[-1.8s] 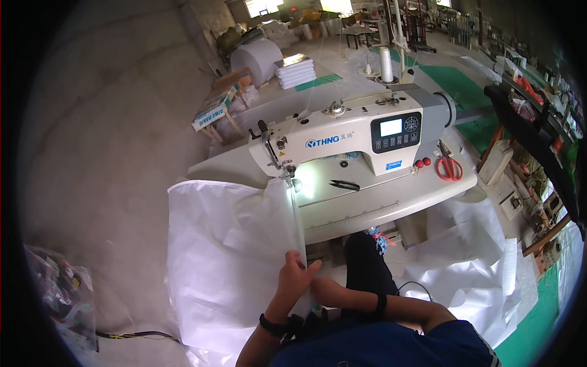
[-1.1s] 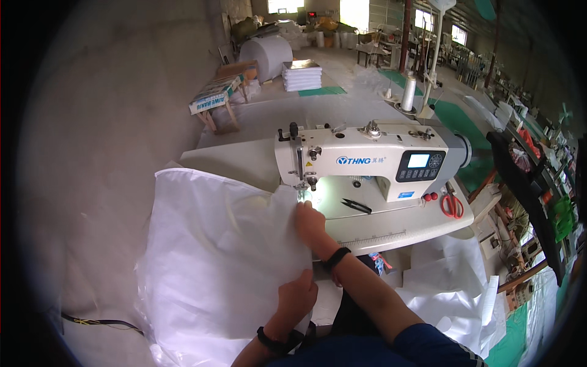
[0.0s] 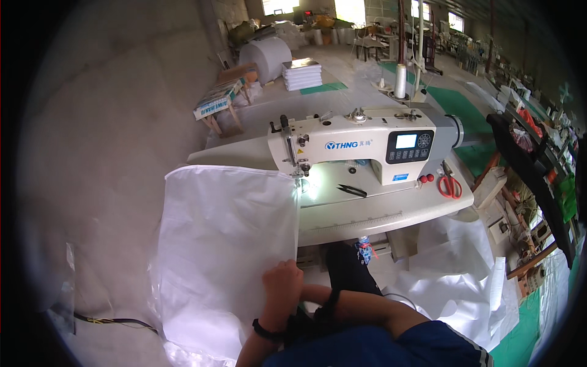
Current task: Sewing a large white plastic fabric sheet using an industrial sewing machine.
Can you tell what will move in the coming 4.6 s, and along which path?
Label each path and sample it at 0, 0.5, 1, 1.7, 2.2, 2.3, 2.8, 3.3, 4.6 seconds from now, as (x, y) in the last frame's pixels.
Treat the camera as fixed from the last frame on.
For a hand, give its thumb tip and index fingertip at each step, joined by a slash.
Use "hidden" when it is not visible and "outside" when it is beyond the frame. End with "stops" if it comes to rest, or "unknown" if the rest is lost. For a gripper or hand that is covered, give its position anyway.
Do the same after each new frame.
large white plastic fabric sheet: (227, 250) (225, 251) (228, 232) (230, 217) (216, 211) (215, 204) (208, 213) (219, 226) (231, 247)
left hand: (293, 267)/(290, 269) (306, 264)/(305, 265) (223, 254)/(207, 242) (220, 226)/(215, 217) (224, 236)/(223, 228) (219, 220)/(220, 215) (208, 238)/(207, 229) (206, 234)/(206, 224) (283, 306)/(280, 303)
right hand: (289, 257)/(291, 252) (303, 228)/(306, 219) (301, 219)/(303, 214) (301, 231)/(297, 238) (252, 248)/(247, 243) (242, 243)/(238, 239) (224, 251)/(217, 247) (235, 305)/(240, 302) (296, 296)/(291, 298)

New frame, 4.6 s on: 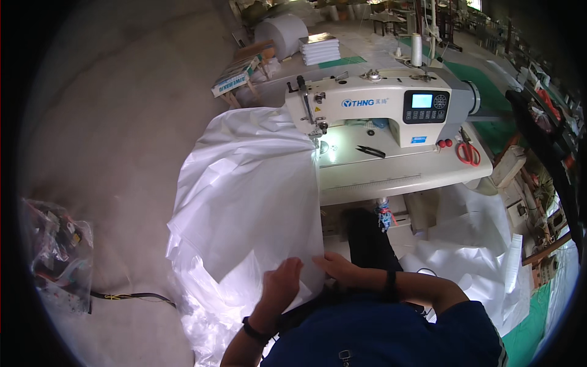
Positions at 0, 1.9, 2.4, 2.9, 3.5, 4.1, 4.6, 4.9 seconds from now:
large white plastic fabric sheet: (252, 206) (242, 214) (251, 203) (250, 194) (251, 181) stops
left hand: (301, 267)/(299, 263) (292, 302)/(294, 300) (320, 307)/(321, 308) (323, 276)/(315, 280) (324, 233)/(321, 236) (322, 230)/(319, 232) (315, 233)/(312, 227) (264, 217)/(248, 198)
right hand: (315, 258)/(311, 262) (319, 251)/(318, 253) (315, 167)/(319, 162) (324, 190)/(326, 183) (322, 203)/(328, 184) (329, 198)/(331, 196) (325, 207)/(328, 189) (324, 204)/(327, 187)

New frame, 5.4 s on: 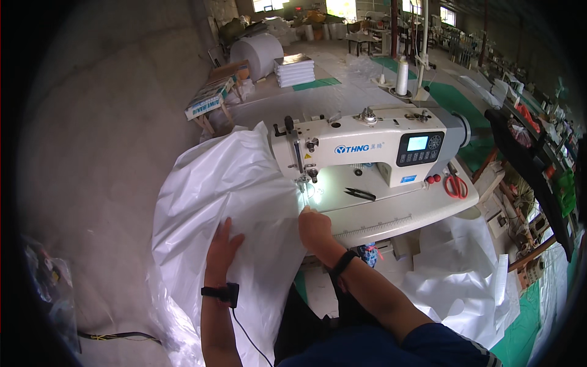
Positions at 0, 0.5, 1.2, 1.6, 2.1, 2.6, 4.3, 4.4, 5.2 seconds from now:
large white plastic fabric sheet: (231, 220) (233, 217) (232, 226) (220, 241) (224, 243) (226, 252) (224, 238) (225, 239) (231, 248)
left hand: (242, 238)/(227, 219) (231, 229)/(221, 212) (147, 231)/(146, 222) (139, 323)/(145, 316) (310, 292)/(310, 288) (221, 241)/(207, 232) (201, 242)/(203, 231) (201, 240)/(203, 230) (253, 273)/(246, 265)
right hand: (307, 221)/(308, 217) (307, 216)/(309, 209) (307, 210)/(307, 196) (306, 217)/(311, 208) (315, 260)/(312, 268) (298, 277)/(296, 285) (261, 334)/(254, 332) (278, 340)/(270, 337) unknown

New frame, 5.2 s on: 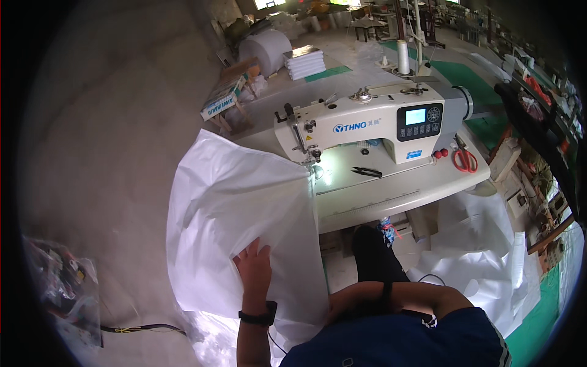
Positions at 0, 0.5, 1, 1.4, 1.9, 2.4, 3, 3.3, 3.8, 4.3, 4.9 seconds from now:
left hand: (267, 253)/(260, 244) (288, 280)/(279, 278) (249, 252)/(245, 239) (254, 266)/(259, 257) (320, 285)/(317, 278) (332, 268)/(326, 269) (328, 258)/(325, 257) (329, 249)/(327, 248) (299, 250)/(296, 243) (247, 235)/(230, 221) (249, 221)/(237, 211)

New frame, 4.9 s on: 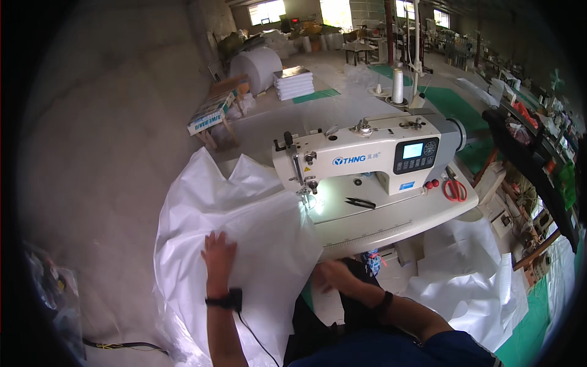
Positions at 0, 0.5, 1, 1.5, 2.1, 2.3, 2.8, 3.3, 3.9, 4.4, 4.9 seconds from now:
large white plastic fabric sheet: (234, 248) (226, 239) (225, 222) (234, 234) (235, 263) (247, 246) (242, 257) (246, 260) (244, 267) (239, 274) (241, 270)
left hand: (239, 248)/(227, 237) (238, 261)/(232, 249) (225, 220)/(227, 216) (216, 244)/(208, 237) (210, 250)/(204, 241) (240, 273)/(239, 271) (306, 319)/(299, 320) (293, 327)/(282, 332) (263, 325)/(269, 334) (267, 327)/(257, 323) (308, 345)/(305, 348)
right hand: (319, 267)/(316, 268) (268, 292)/(261, 285) (233, 261)/(226, 257) (270, 322)/(273, 314) (329, 312)/(332, 314) (324, 292)/(328, 291) (318, 314)/(312, 315) (320, 312)/(313, 314) (321, 317)/(315, 320) (323, 319)/(317, 321) (320, 313)/(313, 320)

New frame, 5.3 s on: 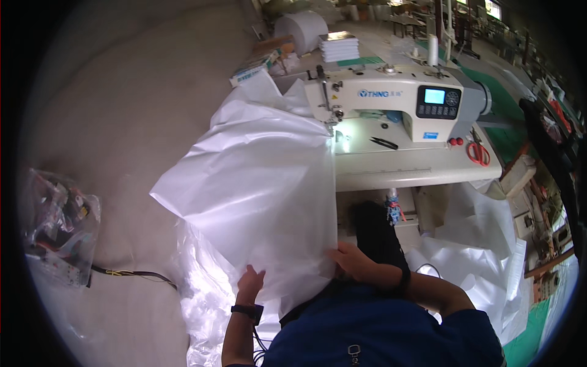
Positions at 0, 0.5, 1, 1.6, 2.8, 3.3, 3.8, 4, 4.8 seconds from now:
large white plastic fabric sheet: (259, 188) (254, 184) (252, 186) (257, 190) (258, 182) (255, 176) (259, 166) stops
left hand: (264, 268)/(255, 269) (234, 238)/(232, 219) (217, 225)/(222, 223) (307, 276)/(307, 273) (327, 272)/(323, 269) (322, 263)/(320, 262) (329, 232)/(327, 233) (331, 225)/(329, 224) (253, 181)/(244, 168)
right hand: (327, 254)/(323, 256) (328, 255)/(324, 259) (325, 253)/(321, 258) (317, 271)/(318, 271) (333, 153)/(336, 153) (332, 169)/(335, 164) (334, 189)/(340, 172) (333, 191)/(338, 173) (333, 172)/(335, 159)

